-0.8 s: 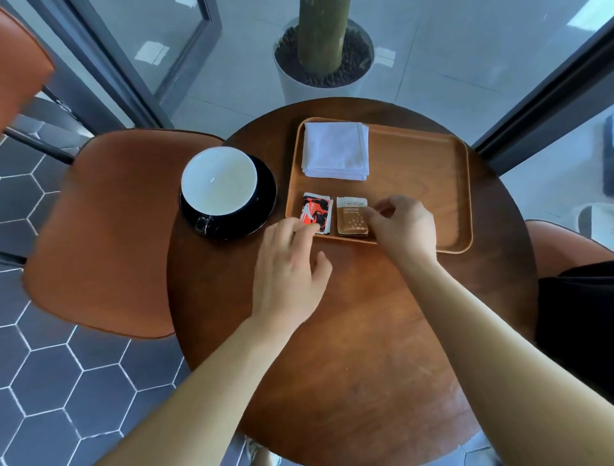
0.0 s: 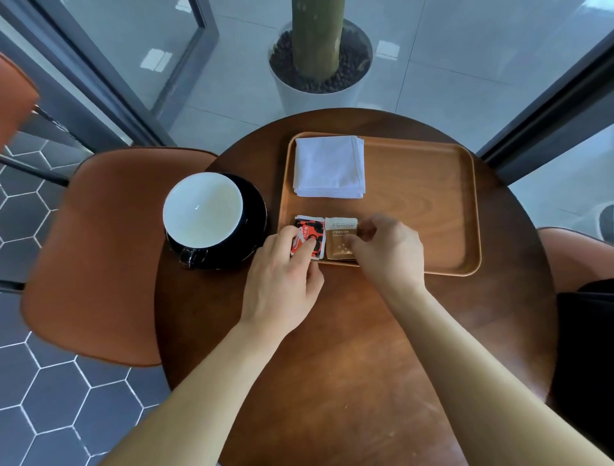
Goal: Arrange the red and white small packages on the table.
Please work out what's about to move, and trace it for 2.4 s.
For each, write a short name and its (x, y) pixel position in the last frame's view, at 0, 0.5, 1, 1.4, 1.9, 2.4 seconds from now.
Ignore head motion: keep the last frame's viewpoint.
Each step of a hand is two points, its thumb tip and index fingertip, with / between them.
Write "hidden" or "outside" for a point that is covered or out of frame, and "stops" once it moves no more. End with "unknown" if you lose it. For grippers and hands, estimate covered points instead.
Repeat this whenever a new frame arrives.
left hand: (310, 260)/(307, 242) (313, 267)/(307, 244) (315, 269)/(307, 243) stops

